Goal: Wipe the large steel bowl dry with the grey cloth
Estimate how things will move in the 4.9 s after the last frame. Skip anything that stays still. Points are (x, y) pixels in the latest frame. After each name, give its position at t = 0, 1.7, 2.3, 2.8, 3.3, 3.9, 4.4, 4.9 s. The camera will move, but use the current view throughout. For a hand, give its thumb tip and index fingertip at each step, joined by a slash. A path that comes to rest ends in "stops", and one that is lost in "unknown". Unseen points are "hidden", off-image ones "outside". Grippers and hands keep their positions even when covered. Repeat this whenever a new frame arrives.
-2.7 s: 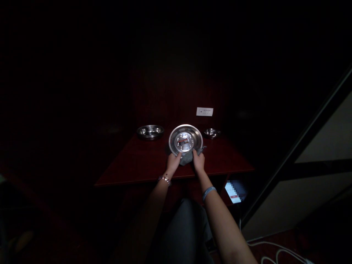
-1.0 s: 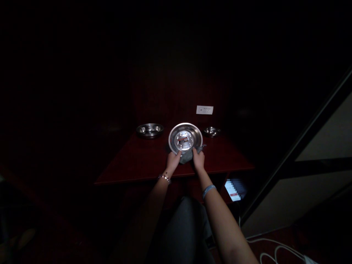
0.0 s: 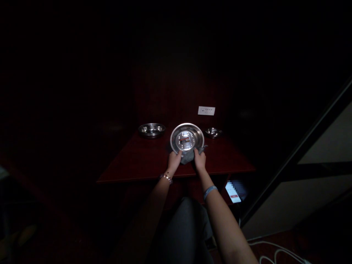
grey cloth: (188, 156) (189, 154) (188, 156) (189, 156) (188, 157) (189, 155) (193, 156) (196, 155)
left hand: (181, 150)/(183, 152) (185, 151)/(184, 153) (179, 146)/(179, 145) (184, 151)/(183, 148) (183, 151)/(183, 148) (175, 145)/(175, 144) (176, 144)/(178, 144) (180, 145)/(182, 147)

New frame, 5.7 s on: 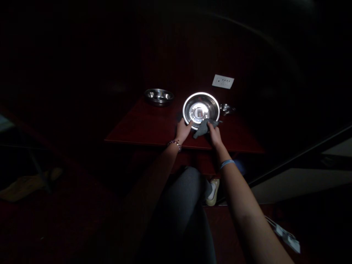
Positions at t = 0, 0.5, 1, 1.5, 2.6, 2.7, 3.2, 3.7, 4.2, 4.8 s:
large steel bowl: (201, 111) (199, 111) (199, 112) (198, 113) (198, 112) (197, 113) (198, 112) (194, 115) (197, 114) (200, 111)
left hand: (192, 121)/(191, 118) (190, 122)/(190, 119) (190, 121)/(190, 119) (189, 121)/(189, 118) (188, 120)/(188, 117) (185, 117)/(185, 115) (190, 120)/(187, 115) unknown

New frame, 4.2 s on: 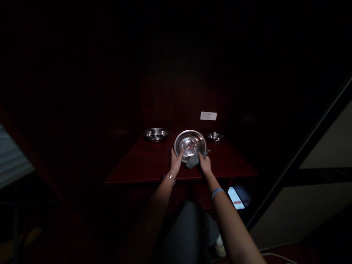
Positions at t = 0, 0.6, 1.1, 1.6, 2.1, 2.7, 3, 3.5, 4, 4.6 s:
grey cloth: (194, 161) (194, 159) (194, 160) (194, 159) (194, 159) (195, 160) (195, 159) (204, 156) (206, 155) (201, 147)
right hand: (199, 153)/(197, 155) (201, 152)/(199, 154) (198, 153)/(197, 154) (200, 153)/(198, 155) (199, 153)/(198, 154) (200, 153)/(198, 155) (200, 153)/(198, 155) (210, 152)/(208, 153) (212, 154)/(217, 152) (194, 157)/(197, 147)

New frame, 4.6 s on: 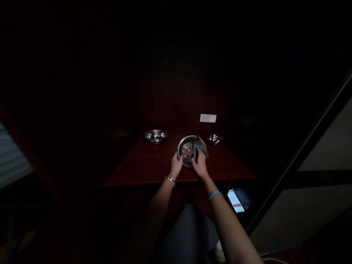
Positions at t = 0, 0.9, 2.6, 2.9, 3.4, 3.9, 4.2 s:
grey cloth: (200, 149) (202, 150) (197, 156) (194, 155) (194, 154) (187, 158) (184, 159)
left hand: (184, 155)/(183, 152) (186, 153)/(188, 153) (183, 152)/(185, 153) (181, 151)/(183, 151) (181, 150)/(182, 150) (179, 151)/(180, 148) (177, 150)/(178, 148)
right hand: (193, 159)/(196, 149) (189, 161)/(197, 148) (190, 160)/(191, 160) (192, 159)/(192, 158) (192, 160)/(195, 153) (188, 163)/(189, 158) (185, 166)/(184, 159)

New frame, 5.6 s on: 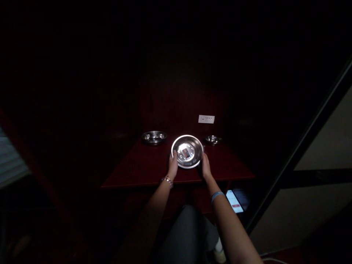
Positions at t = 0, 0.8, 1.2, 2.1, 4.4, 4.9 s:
left hand: (175, 151)/(177, 149) (178, 152)/(180, 150) (179, 152)/(181, 151) (179, 152)/(181, 151) (186, 156)/(187, 155) (179, 153)/(179, 153)
right hand: (203, 154)/(199, 150) (199, 158)/(196, 157) (200, 158)/(197, 159) (200, 158)/(197, 159) (196, 157)/(195, 157) (196, 156)/(196, 155)

